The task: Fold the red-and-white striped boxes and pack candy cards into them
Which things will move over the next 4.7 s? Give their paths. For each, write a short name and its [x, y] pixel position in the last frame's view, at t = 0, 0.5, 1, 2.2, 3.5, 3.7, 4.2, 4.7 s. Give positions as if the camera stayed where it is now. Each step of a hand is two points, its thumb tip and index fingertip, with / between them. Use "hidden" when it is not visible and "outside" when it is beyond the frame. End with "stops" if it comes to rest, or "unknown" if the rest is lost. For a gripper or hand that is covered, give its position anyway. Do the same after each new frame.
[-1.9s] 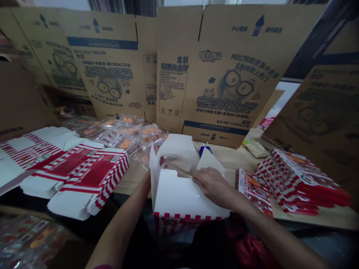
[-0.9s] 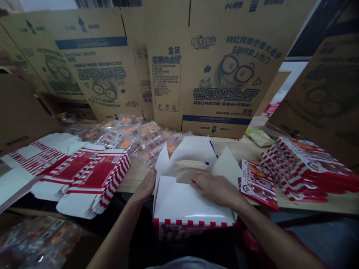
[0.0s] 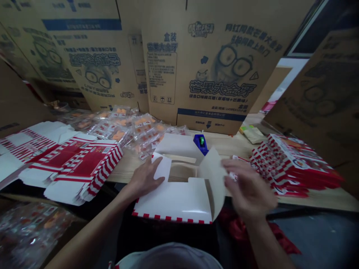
red-and-white striped display box: [177, 187] [175, 189] [177, 188] [179, 193] [177, 209] [177, 209] [178, 206] [204, 159]
left hand: [162, 176]/[161, 158] [164, 175]/[162, 158] [164, 175]/[161, 159] [160, 172]/[160, 155] [163, 185]/[164, 166] [164, 182]/[163, 166] unknown
right hand: [221, 176]/[221, 169] [188, 179]/[197, 150] [181, 135]/[174, 142] [183, 173]/[180, 153] [193, 186]/[178, 179] [190, 184]/[177, 181] [184, 174]/[179, 169] [228, 233]/[214, 213]

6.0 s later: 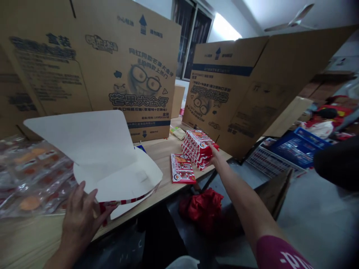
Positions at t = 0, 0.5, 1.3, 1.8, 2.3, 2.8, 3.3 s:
red-and-white striped display box: [112, 172] [121, 177] stops
thick stack of red candy cards: [201, 143] [201, 143] [180, 237] [171, 251] [171, 253] [171, 258] [169, 252]
left hand: [111, 204]/[96, 190] [111, 221]/[88, 197] outside/[152, 219] outside/[144, 244] outside/[148, 248] outside/[143, 245] outside/[142, 248]
right hand: [209, 140]/[205, 149] [207, 142]/[206, 143] [207, 247]/[200, 202] [203, 266]/[186, 228] outside/[180, 221] outside/[174, 236] outside/[170, 232]

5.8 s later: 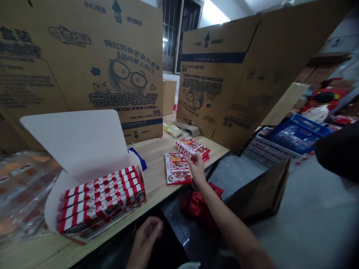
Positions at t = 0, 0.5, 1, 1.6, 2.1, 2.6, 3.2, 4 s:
thick stack of red candy cards: [102, 200] [102, 200] [102, 200] [102, 200] [102, 200] [102, 200] [102, 200] [135, 187]
small stack of red candy cards: [194, 149] [194, 149] [194, 149] [203, 157] [188, 152] [181, 159] [182, 161] [96, 162]
single red candy card: [178, 168] [179, 165] [193, 148] [201, 155] hidden hidden hidden hidden
left hand: [159, 218]/[159, 216] [185, 177]/[175, 169] [191, 135]/[184, 135] [197, 142]/[193, 148] [181, 157]/[170, 144] [178, 168]/[164, 153] [181, 169]/[162, 153] [126, 198]/[110, 185]
right hand: [183, 157]/[184, 159] [197, 162]/[193, 162] [210, 147]/[213, 148] [217, 153]/[214, 155] [205, 160]/[200, 144] [201, 167]/[192, 150] [188, 163]/[178, 151] [105, 160]/[78, 142]

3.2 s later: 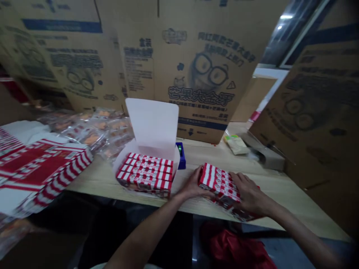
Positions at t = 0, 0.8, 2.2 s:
thick stack of red candy cards: [146, 173] [143, 180] [142, 178]
small stack of red candy cards: [224, 191] [135, 145] [138, 144]
left hand: [216, 200]/[204, 165] [148, 187]/[146, 167] [149, 196]/[145, 168]
right hand: [232, 201]/[226, 176] [144, 148]/[138, 124] [150, 149]/[139, 129]

